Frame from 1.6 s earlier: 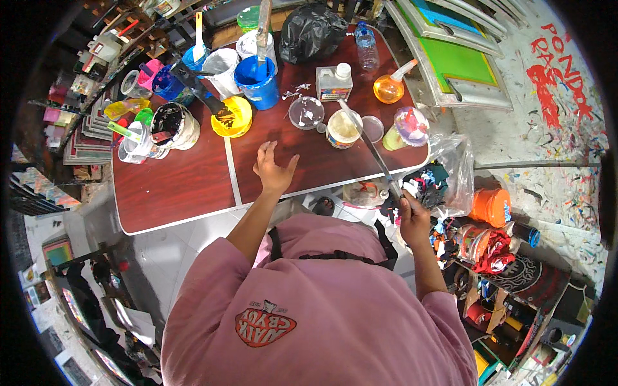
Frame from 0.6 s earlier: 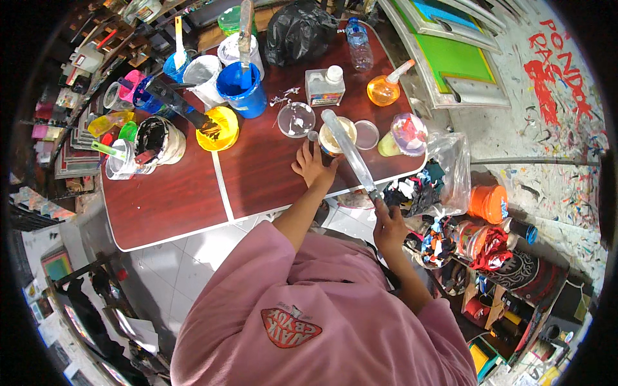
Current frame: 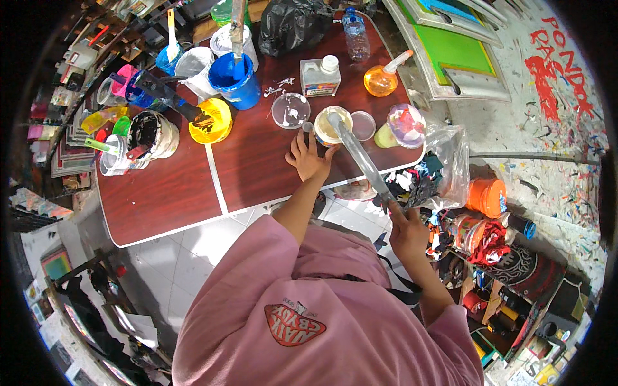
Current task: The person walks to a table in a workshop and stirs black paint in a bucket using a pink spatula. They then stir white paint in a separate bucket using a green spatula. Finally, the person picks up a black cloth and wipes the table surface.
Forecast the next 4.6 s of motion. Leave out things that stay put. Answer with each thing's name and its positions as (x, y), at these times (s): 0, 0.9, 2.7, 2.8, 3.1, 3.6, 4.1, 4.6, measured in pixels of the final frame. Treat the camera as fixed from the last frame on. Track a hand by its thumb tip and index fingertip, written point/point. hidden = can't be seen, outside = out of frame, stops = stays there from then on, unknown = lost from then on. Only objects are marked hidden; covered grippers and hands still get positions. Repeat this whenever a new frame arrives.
long metal spatula: (363, 161) (379, 174) (355, 150) (355, 149) (354, 152) (366, 169) (373, 180) (377, 185)
right hand: (396, 219)/(392, 201) (421, 231)/(415, 215) (378, 194)/(370, 202) (377, 193)/(369, 201) (377, 193)/(375, 205) (391, 212)/(387, 223) (399, 224)/(397, 235) (407, 230)/(402, 244)

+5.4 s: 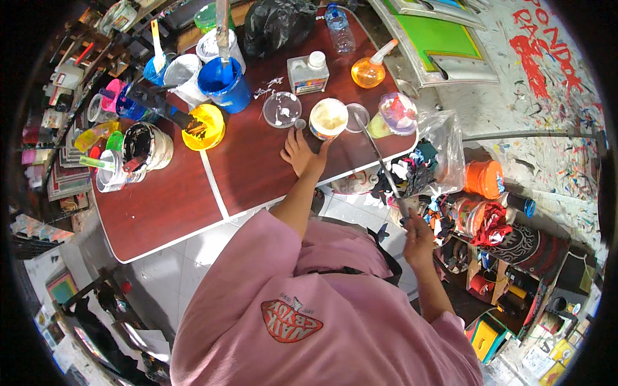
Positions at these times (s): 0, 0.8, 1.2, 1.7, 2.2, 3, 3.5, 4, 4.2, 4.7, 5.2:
long metal spatula: (381, 164) (354, 119) stops
left hand: (328, 142)/(298, 128) (265, 172)/(246, 159) (265, 154)/(263, 153) (302, 84)/(287, 54) (300, 70)/(280, 47) (219, 206)/(190, 199) (177, 266)/(178, 266) (167, 325)/(168, 326) (163, 327)/(162, 328) (131, 318)/(132, 319) (103, 255)/(102, 252)
right hand: (410, 221)/(410, 209) (357, 165)/(371, 148) (368, 175)/(373, 168) (415, 202)/(421, 199) (407, 192)/(416, 186) (380, 112)/(401, 104) (350, 169)/(353, 165) (159, 241)/(162, 239) (136, 239)/(133, 237) (94, 265)/(92, 263) (129, 251)/(131, 251)

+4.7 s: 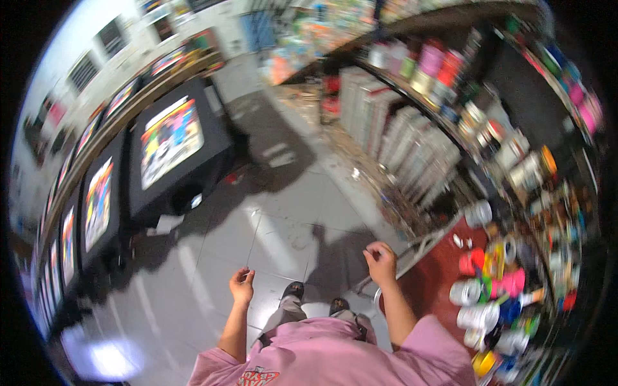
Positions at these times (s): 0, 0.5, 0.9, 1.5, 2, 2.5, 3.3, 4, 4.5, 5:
left hand: (253, 271)/(247, 268) (355, 242)/(355, 237) (436, 273)/(436, 267) (413, 256)/(412, 252) (397, 239)/(397, 237) (388, 231)/(387, 229) (356, 225)/(355, 227) (335, 149)/(334, 151) (390, 142)/(389, 143) (464, 129)/(457, 116)
right hand: (365, 252)/(371, 251) (408, 329)/(407, 329) (439, 359)/(440, 359) (481, 289)/(482, 287) (480, 291)/(480, 291) (481, 275)/(488, 271) (432, 288)/(434, 289) (406, 203)/(411, 204) (434, 185)/(438, 187) (470, 198)/(473, 197)

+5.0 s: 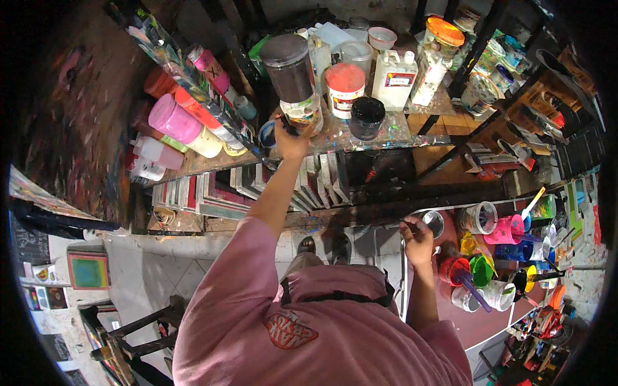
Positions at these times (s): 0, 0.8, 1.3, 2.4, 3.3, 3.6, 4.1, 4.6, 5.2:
black cloth: (288, 124) hidden hidden (273, 115) (345, 192) (330, 200) (296, 233) (299, 278) (322, 318)
left hand: (313, 128)/(286, 121) (316, 121)/(283, 106) (304, 120)/(291, 101) (270, 114)/(269, 110) (340, 193)/(339, 191) (312, 199)/(312, 203) (251, 230)/(259, 228) (324, 335)/(315, 317) (327, 349)/(325, 332)
right hand: (403, 227)/(406, 220) (405, 219)/(408, 213) (402, 218)/(405, 210) (405, 215)/(407, 209) (349, 194)/(344, 196) (352, 194)/(354, 204) (335, 234)/(335, 224) (334, 280)/(298, 288) (317, 337)/(311, 326)

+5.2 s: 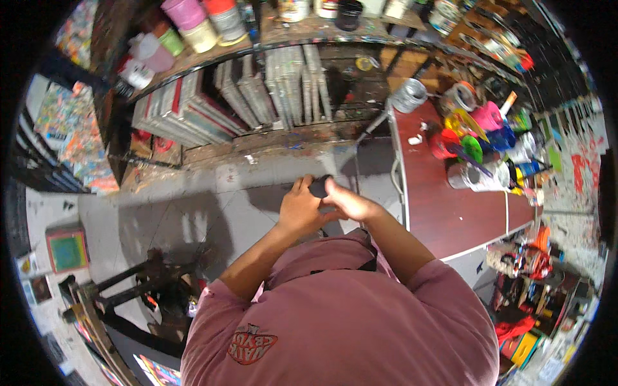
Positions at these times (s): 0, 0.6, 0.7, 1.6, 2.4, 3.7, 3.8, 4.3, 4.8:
black cloth: (320, 187) (426, 241) (436, 244) (441, 236) (411, 247) (439, 210) stops
left hand: (331, 218)/(326, 195) (423, 259)/(416, 252) (433, 262)/(427, 255) (468, 270)/(452, 244) (434, 252)/(412, 258) (410, 116)/(382, 94) (410, 116)/(383, 94) (405, 117)/(382, 92) (412, 116)/(386, 103)
right hand: (322, 178)/(309, 191) (419, 286)/(421, 272) (432, 287)/(429, 277) (421, 263)/(442, 237) (416, 272)/(419, 268) (431, 254)/(440, 250) (431, 255)/(439, 250) (433, 255)/(440, 252) (431, 248)/(439, 244)

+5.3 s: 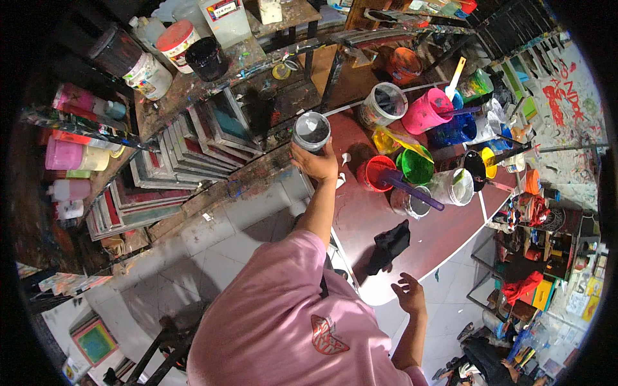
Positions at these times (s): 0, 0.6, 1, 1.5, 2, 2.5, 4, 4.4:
black cloth: (389, 246) (389, 246) (389, 246) (389, 246) (389, 246) (389, 246) (453, 248) (475, 225)
clear gray-stained plastic cup: (311, 133) (310, 135) (276, 85) (244, 43) stops
left hand: (331, 137)/(292, 140) (320, 150)/(299, 137) (290, 97)/(269, 88) (262, 47)/(229, 55) (286, 70)/(260, 69) (313, 211)/(310, 207) (448, 251)/(447, 244) (472, 228)/(470, 228)
right hand: (392, 286)/(402, 276) (391, 274)/(400, 262) (387, 265)/(393, 254) (386, 265)/(393, 254) (390, 269)/(398, 259) (400, 270)/(404, 269) (473, 233)/(459, 230) (479, 224)/(478, 226)

